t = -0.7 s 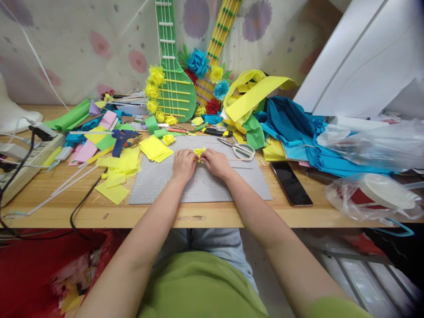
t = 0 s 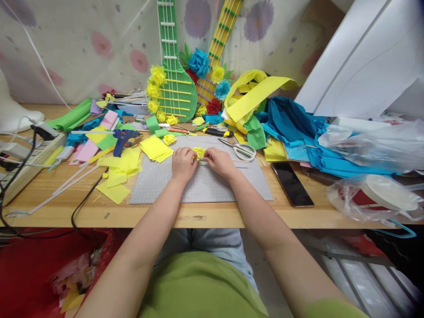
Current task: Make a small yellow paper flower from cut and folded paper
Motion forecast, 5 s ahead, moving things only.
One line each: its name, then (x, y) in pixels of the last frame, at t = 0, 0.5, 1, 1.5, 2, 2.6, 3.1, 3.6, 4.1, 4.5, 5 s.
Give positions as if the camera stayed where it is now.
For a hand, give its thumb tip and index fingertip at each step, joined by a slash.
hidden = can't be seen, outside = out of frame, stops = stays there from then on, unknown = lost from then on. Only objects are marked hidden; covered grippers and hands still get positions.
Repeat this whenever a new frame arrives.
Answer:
thin wooden stick: (233, 162) (231, 159) (230, 160) (230, 160) (231, 162) (231, 163) (231, 167) (231, 170) (231, 171) (230, 171) (228, 169)

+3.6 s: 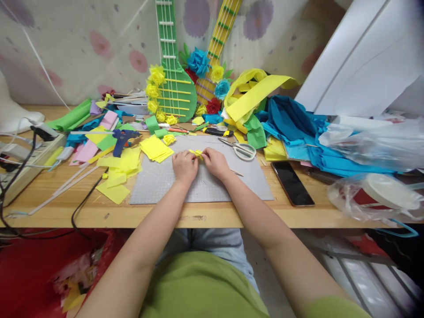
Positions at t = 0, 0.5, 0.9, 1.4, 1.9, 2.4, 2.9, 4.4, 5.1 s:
thin wooden stick: (231, 170) (231, 171) (230, 170) (228, 168) (229, 171) (229, 168) (228, 167) (228, 165) (229, 159)

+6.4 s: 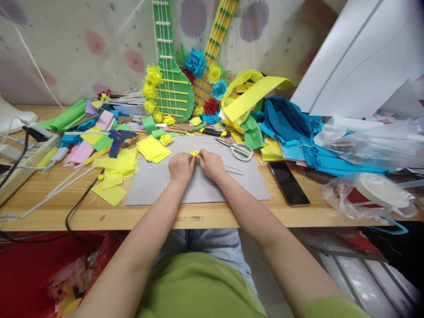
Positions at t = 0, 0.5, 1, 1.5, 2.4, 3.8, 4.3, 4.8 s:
left hand: (194, 158)/(192, 160) (193, 157)/(192, 160) (192, 157)/(191, 159) (182, 154)/(182, 154) (195, 159)/(191, 152) (190, 158)/(187, 152) (193, 158)/(188, 154) (189, 159)/(188, 154)

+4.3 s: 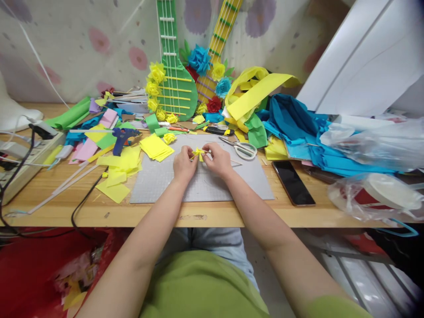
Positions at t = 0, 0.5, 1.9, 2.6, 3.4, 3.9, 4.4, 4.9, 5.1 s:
left hand: (196, 157)/(192, 152) (192, 157)/(191, 152) (196, 158)/(193, 150) (199, 159)/(201, 154) stops

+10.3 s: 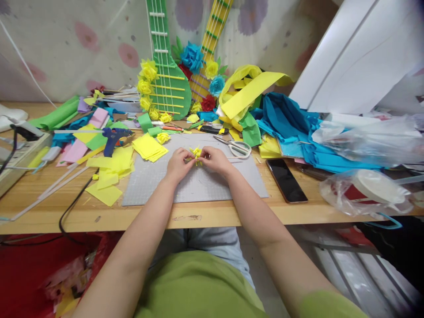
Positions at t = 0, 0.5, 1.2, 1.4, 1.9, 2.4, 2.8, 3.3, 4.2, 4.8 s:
small yellow paper flower: (197, 154) (198, 152) (200, 142) (197, 142) (195, 142) (190, 141) (194, 143) (192, 147) (193, 151) (194, 154)
thin wooden stick: (227, 158) (228, 156) (223, 166) (222, 166) (219, 170) (197, 160) (201, 164) (206, 162) (222, 167) (224, 168)
left hand: (196, 159)/(194, 159) (197, 158)/(197, 157) (194, 150)/(194, 155) (194, 150)/(192, 154) (189, 148)/(189, 153) (185, 144)/(182, 152) (188, 144)/(185, 154) (185, 148)/(184, 152) (193, 156)/(191, 151) (194, 157)/(192, 159)
right hand: (200, 159)/(202, 160) (201, 157)/(202, 157) (197, 152)/(199, 148) (196, 153)/(196, 149) (194, 154)/(195, 148) (190, 157)/(195, 154) (189, 155)/(191, 152) (193, 153)/(194, 153) (198, 154)/(198, 153) (199, 152)/(198, 153)

